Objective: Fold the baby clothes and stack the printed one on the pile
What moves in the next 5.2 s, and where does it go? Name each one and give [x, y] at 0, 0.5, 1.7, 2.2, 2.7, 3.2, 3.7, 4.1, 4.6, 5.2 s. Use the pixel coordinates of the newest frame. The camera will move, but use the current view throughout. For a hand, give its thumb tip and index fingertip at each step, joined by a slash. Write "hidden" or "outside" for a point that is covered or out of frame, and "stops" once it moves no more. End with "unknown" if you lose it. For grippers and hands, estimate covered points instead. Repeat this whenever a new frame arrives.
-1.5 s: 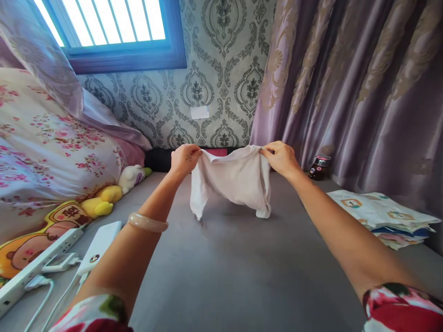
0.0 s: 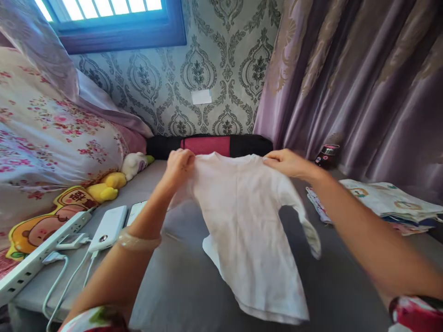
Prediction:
white long-sleeved baby shirt: [246, 226] [241, 224] [233, 204] [233, 203] [233, 206] [233, 210] [233, 205] [232, 202] stops
left hand: [192, 159]/[195, 163] [209, 182]/[210, 180] unknown
right hand: [260, 162]/[261, 167] [257, 182]/[255, 184] [271, 190]/[273, 196] [285, 192]/[284, 193] [295, 190]/[293, 191] [254, 177]/[252, 178] [258, 180]/[256, 177] [264, 224]/[263, 219] [263, 232]/[261, 222] [269, 235]/[263, 222]

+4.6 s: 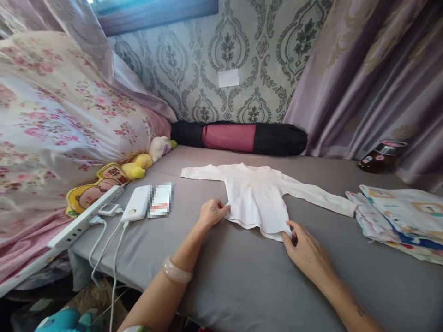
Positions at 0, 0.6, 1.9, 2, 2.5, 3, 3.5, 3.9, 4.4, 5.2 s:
white long-sleeved baby shirt: [255, 196] [251, 196] [246, 198] [245, 198] [249, 198] [249, 198] [248, 199] [248, 201] stops
left hand: [228, 207]/[223, 212] [212, 204]/[210, 200] [226, 183]/[222, 184] [226, 181]/[222, 181] [219, 185]/[222, 181] [282, 223]/[283, 216] [298, 242]/[298, 226] [264, 208]/[258, 196] [258, 205]/[237, 188] [249, 197]/[229, 184]
right hand: [285, 235]/[283, 223] [292, 239]/[285, 223] [271, 214]/[264, 211] [260, 214]/[256, 205] [254, 229]/[247, 214] [294, 195]/[286, 193] [292, 190]/[285, 193] [271, 170]/[267, 170] [266, 169]/[265, 169] [245, 165]/[240, 165]

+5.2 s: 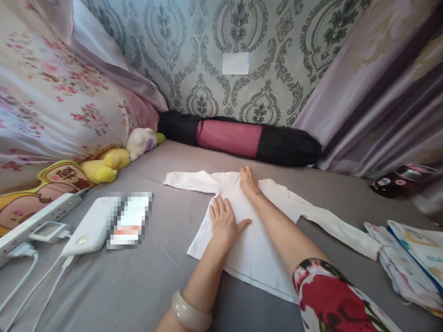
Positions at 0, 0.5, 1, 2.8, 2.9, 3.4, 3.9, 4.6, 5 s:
left hand: [249, 220]/[225, 199] [246, 219]/[225, 200] [245, 220]/[231, 203] [299, 251]/[293, 242] [295, 237]/[291, 232] [290, 207]/[288, 197] [301, 219]/[289, 191] [248, 182]/[246, 181] [242, 177]/[243, 181]
right hand: [246, 174]/[240, 173] [265, 190]/[264, 180] [283, 208]/[289, 200] [344, 188]/[348, 188] [345, 189]/[348, 189] [360, 197]/[362, 196] unknown

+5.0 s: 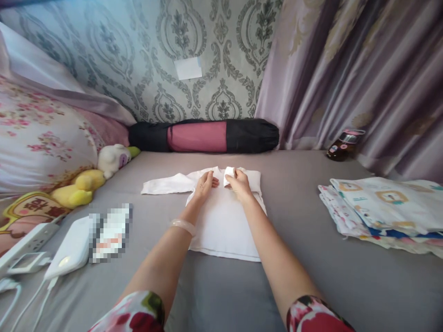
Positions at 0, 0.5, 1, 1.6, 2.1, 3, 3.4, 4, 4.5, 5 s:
left hand: [212, 170]/[216, 174] [217, 179]/[217, 171] [213, 179]/[217, 177] [212, 181]/[216, 176] [211, 182]/[216, 177] [208, 182]/[214, 176] [212, 180]/[214, 175] [211, 180]/[214, 177] [214, 180]/[217, 177] [226, 184]/[226, 178]
right hand: [225, 175]/[225, 171] [230, 180]/[226, 175] [232, 184]/[237, 177] [236, 180]/[242, 175] [239, 179]/[249, 173] [245, 178]/[255, 172] [229, 177]/[238, 170] [229, 177]/[235, 169] [219, 180]/[221, 173] [237, 177]/[244, 168]

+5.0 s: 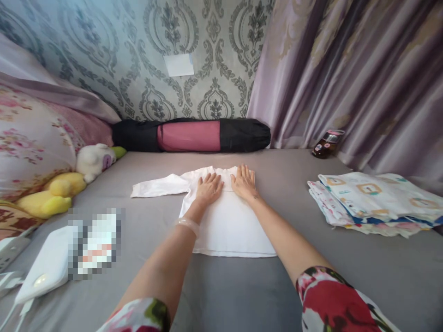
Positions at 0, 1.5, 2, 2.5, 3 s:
left hand: [222, 184]/[221, 178] [212, 187]/[210, 183] [205, 225]/[201, 209] [205, 229]/[204, 213] [203, 222]/[205, 208]
right hand: [233, 176]/[239, 167] [232, 230]/[231, 211] [235, 209]/[242, 195] [226, 231]/[220, 215] [227, 177]/[233, 170]

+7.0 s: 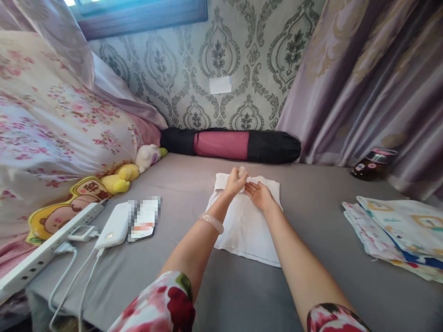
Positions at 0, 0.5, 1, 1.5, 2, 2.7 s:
left hand: [246, 174]/[243, 174] [221, 182]/[224, 175] [231, 184]/[227, 179] [234, 185]/[228, 181] [236, 187]/[235, 179] [238, 187]/[235, 178]
right hand: [257, 183]/[251, 180] [254, 184]/[254, 178] [257, 183]/[255, 177] [262, 188]/[264, 181] [239, 188]/[237, 180] [243, 186]/[243, 178]

